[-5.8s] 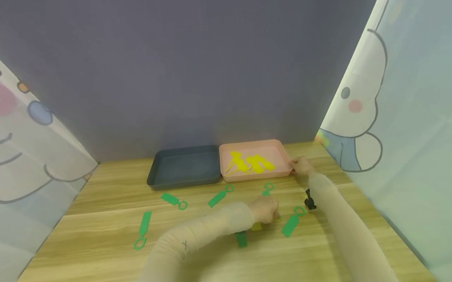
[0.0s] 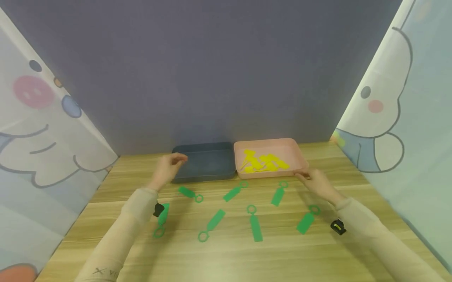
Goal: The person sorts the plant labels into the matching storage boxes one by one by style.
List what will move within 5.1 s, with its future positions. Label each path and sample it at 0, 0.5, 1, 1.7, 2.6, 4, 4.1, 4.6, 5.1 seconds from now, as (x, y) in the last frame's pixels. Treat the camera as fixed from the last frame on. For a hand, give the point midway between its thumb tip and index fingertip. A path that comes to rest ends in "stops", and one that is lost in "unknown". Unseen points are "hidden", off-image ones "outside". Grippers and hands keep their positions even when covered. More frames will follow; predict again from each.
green ring-top plant label: (307, 221) (307, 221) (307, 221) (306, 224) (307, 226) (300, 217) (298, 213) (278, 193) (251, 174)
left hand: (183, 162) (164, 161) (163, 165) stops
right hand: (299, 176) (300, 189) (303, 199) (310, 226) (311, 230) (305, 222) (304, 218) (283, 197) (255, 178)

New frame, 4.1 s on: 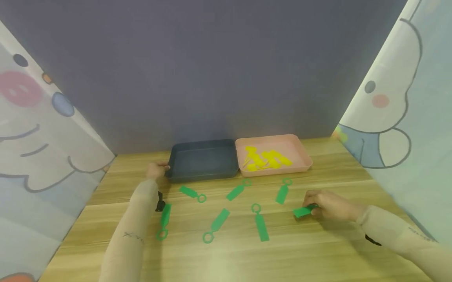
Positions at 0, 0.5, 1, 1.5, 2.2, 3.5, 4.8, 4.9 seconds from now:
green ring-top plant label: (304, 211) (283, 191) (255, 172) (228, 159) (212, 159) (216, 167) stops
right hand: (311, 216) (290, 195) (260, 176) (232, 161) (214, 160) (219, 168) stops

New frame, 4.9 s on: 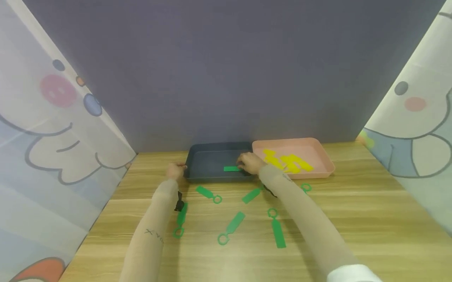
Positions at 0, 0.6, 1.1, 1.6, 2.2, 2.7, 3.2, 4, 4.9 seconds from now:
green ring-top plant label: (305, 192) (305, 192) (305, 192) (305, 192) (305, 204) (300, 204) (299, 203) (300, 203) (291, 194)
right hand: (237, 167) (253, 164) (276, 180) (300, 197) (303, 208) (303, 211) (304, 211) (304, 209) (294, 194)

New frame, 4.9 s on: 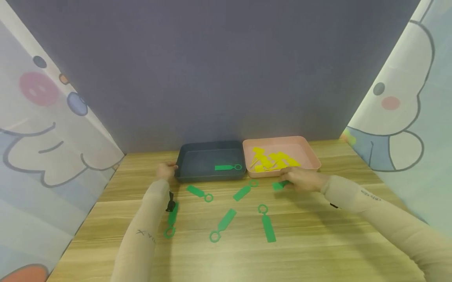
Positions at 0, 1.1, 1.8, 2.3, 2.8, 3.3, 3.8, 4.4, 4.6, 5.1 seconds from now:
green ring-top plant label: (281, 185) (246, 158) (221, 159) (218, 166) (220, 171) (220, 173) (221, 173) stops
right hand: (284, 190) (247, 164) (222, 163) (219, 169) (222, 173) (221, 175) (222, 174) (224, 171) stops

